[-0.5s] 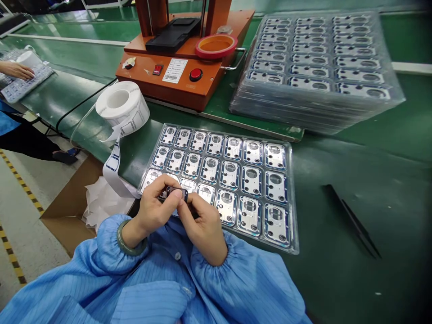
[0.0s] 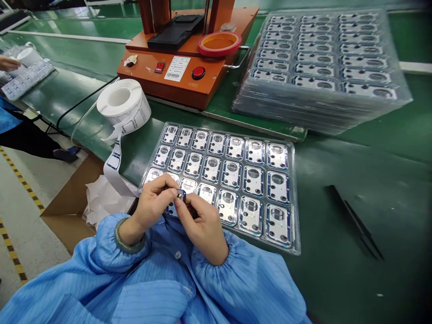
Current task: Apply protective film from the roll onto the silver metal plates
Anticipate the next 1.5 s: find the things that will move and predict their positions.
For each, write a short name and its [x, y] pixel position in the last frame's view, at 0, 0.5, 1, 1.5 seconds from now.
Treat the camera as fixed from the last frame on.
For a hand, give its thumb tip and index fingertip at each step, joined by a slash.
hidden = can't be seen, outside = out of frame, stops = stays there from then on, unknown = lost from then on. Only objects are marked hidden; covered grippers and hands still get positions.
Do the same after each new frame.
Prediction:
silver metal plate with dark rim: [175, 202] [180, 201] [171, 192] [168, 189]
left hand: [174, 190]/[176, 196] [169, 185]/[182, 188] [164, 175]/[167, 183] [158, 173]/[161, 180]

